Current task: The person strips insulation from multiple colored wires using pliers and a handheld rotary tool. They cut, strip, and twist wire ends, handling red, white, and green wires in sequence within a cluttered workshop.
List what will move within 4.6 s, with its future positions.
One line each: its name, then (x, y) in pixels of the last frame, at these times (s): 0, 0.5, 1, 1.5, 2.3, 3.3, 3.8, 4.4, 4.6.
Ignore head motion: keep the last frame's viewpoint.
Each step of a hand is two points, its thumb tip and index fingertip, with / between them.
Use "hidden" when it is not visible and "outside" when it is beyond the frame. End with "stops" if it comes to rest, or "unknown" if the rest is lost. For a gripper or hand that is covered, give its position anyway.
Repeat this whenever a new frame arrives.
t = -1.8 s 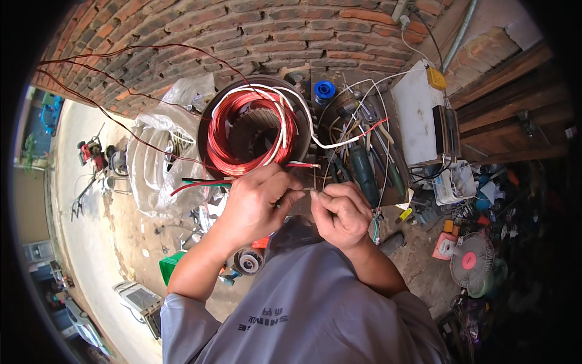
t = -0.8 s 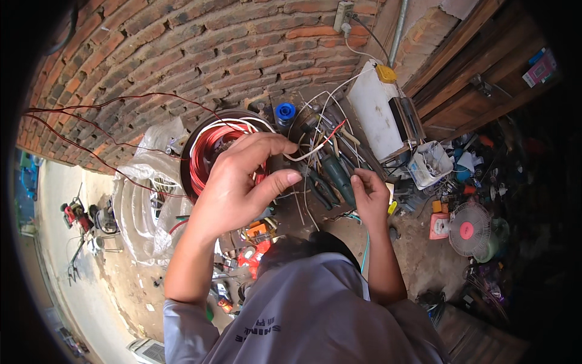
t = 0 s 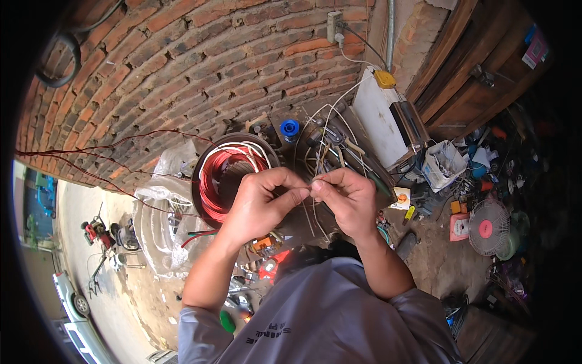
dark green rotary wire-stripping tool: (340, 183) (340, 183) (340, 183) (340, 183) (340, 183) (376, 209) (380, 243) (367, 226) (365, 223)
white-sleeved copper winding lead: (306, 187) (310, 187) (298, 191) (306, 198) (302, 214) stops
left hand: (303, 193)/(302, 191) (309, 192)/(305, 195) (293, 196)/(289, 193) (303, 203)/(299, 198) (295, 206)/(288, 209) (298, 208)/(294, 207) stops
right hand: (314, 185)/(313, 182) (314, 188)/(319, 187) (311, 198)/(310, 194) (320, 203)/(320, 200) (327, 224)/(330, 222) (363, 216)/(368, 198) (367, 267)/(375, 226) (356, 250)/(359, 209) (355, 247)/(358, 208)

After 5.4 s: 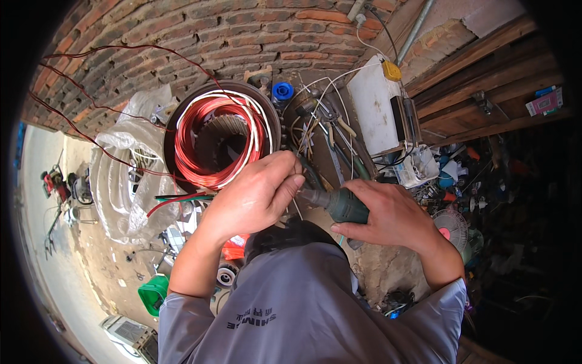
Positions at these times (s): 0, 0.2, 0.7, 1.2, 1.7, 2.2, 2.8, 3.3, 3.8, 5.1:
dark green rotary wire-stripping tool: (346, 206) (347, 207) (350, 210) (354, 213) (359, 216) (362, 220) (366, 223) (372, 225) (380, 217) (384, 224)
white-sleeved copper winding lead: (299, 188) (300, 190) (299, 192) (299, 193) (300, 193) (300, 194) (299, 194) (298, 192) (256, 191) (287, 166)
left hand: (301, 180)/(294, 179) (302, 180)/(295, 180) (301, 178)/(292, 180) (301, 178)/(292, 180) (300, 180)/(292, 181) (299, 178)/(289, 180) (299, 180)/(288, 181) (295, 179)/(286, 177) (268, 179)/(249, 163) (275, 211)/(303, 197)
right hand: (336, 229)/(348, 190) (337, 229)/(349, 191) (340, 232)/(351, 193) (345, 236)/(354, 199) (349, 240)/(358, 202) (351, 242)/(359, 204) (355, 245)/(363, 205) (361, 248)/(369, 207) (365, 240)/(372, 206) (369, 247)/(379, 204)

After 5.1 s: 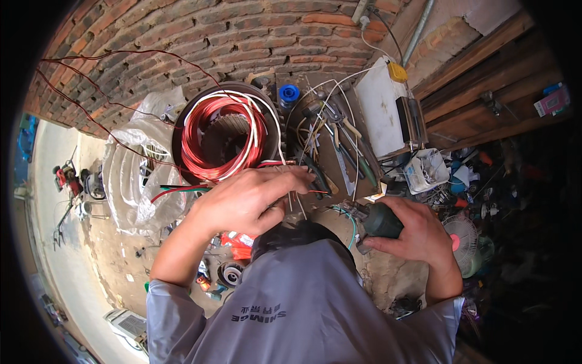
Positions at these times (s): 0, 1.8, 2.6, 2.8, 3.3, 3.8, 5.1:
dark green rotary wire-stripping tool: (382, 222) (351, 214) (337, 211) (336, 210) (338, 212) (342, 217) (355, 227)
left hand: (272, 205)/(299, 192) (280, 206)/(310, 163) (279, 205)/(309, 162) (279, 205)/(309, 161) (279, 206)/(308, 163) stops
right hand: (366, 245)/(378, 202) (342, 237)/(359, 198) (325, 232)/(346, 199) (324, 235)/(344, 199) (325, 237)/(343, 202) (329, 241)/(345, 203) (344, 250)/(357, 210)

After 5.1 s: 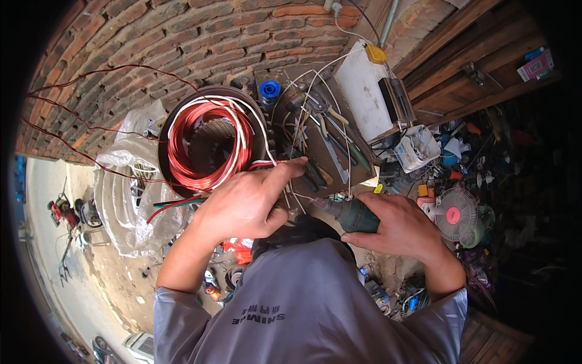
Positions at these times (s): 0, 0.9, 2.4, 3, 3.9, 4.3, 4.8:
dark green rotary wire-stripping tool: (356, 216) (367, 221) (318, 151) (339, 144) stops
white-sleeved copper winding lead: (273, 161) (273, 162) (318, 162) (322, 164) (319, 167) (323, 159) (295, 147)
left hand: (276, 207)/(301, 161) (273, 206)/(297, 167) (303, 184)/(308, 164) (309, 172)/(312, 170) (305, 169)/(306, 165) (309, 163)/(309, 159) (252, 163)/(246, 154)
right hand: (349, 239)/(356, 198) (357, 244)/(366, 204) (313, 162)/(326, 143) (323, 171)/(328, 158) (318, 172)/(322, 165) (323, 163)/(328, 159) (324, 167)/(332, 166)

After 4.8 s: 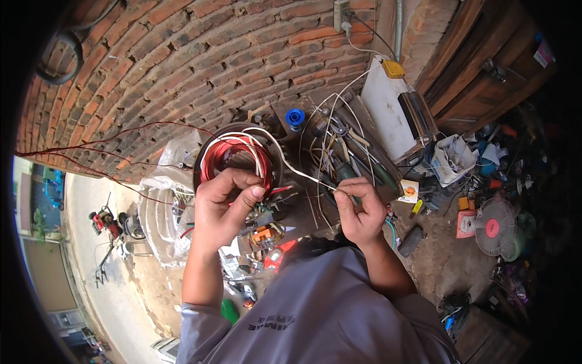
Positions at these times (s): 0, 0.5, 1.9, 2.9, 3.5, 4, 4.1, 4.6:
white-sleeved copper winding lead: (305, 176) (288, 183) (303, 171) (303, 171) (303, 171) (303, 178) (303, 185) (294, 185)
dark lead wire with stripped end: hidden hidden hidden (282, 199) (282, 199) (282, 199) (282, 199) (277, 214)
left hand: (266, 192)/(262, 184) (282, 211)/(280, 200) (275, 213)/(271, 194) (288, 256)/(288, 256) (264, 303)/(259, 295) (277, 195)/(276, 187) (283, 197)/(282, 190) (281, 219)/(285, 209)
right hand: (335, 192)/(342, 191) (320, 203)/(324, 201) (328, 230)/(333, 217) (334, 226)/(326, 220) (351, 235)/(350, 224) (338, 197)/(336, 187) (336, 205)/(334, 197) (326, 204)/(323, 201)

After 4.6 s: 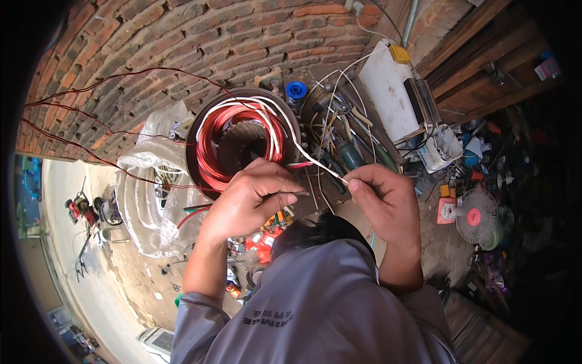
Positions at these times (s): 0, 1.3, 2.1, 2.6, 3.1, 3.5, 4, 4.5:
white-sleeved copper winding lead: (315, 161) (304, 190) (307, 186) (309, 188) (306, 184) (306, 179) stops
dark lead wire with stripped end: (301, 194) (302, 196) (304, 193) (306, 193) (302, 192) (302, 187) (304, 188) (307, 183)
left hand: (296, 200)/(301, 188) (297, 199)/(304, 188) (302, 196)/(307, 184) (302, 198)/(309, 184) (306, 198)/(310, 184) (305, 193)/(311, 181) stops
right hand: (351, 183)/(346, 180) (315, 199)/(307, 202) (308, 197)/(311, 196) (314, 203)/(313, 199) (325, 204)/(311, 189) (320, 200)/(313, 185) (324, 198)/(316, 188) (314, 189)/(322, 192)

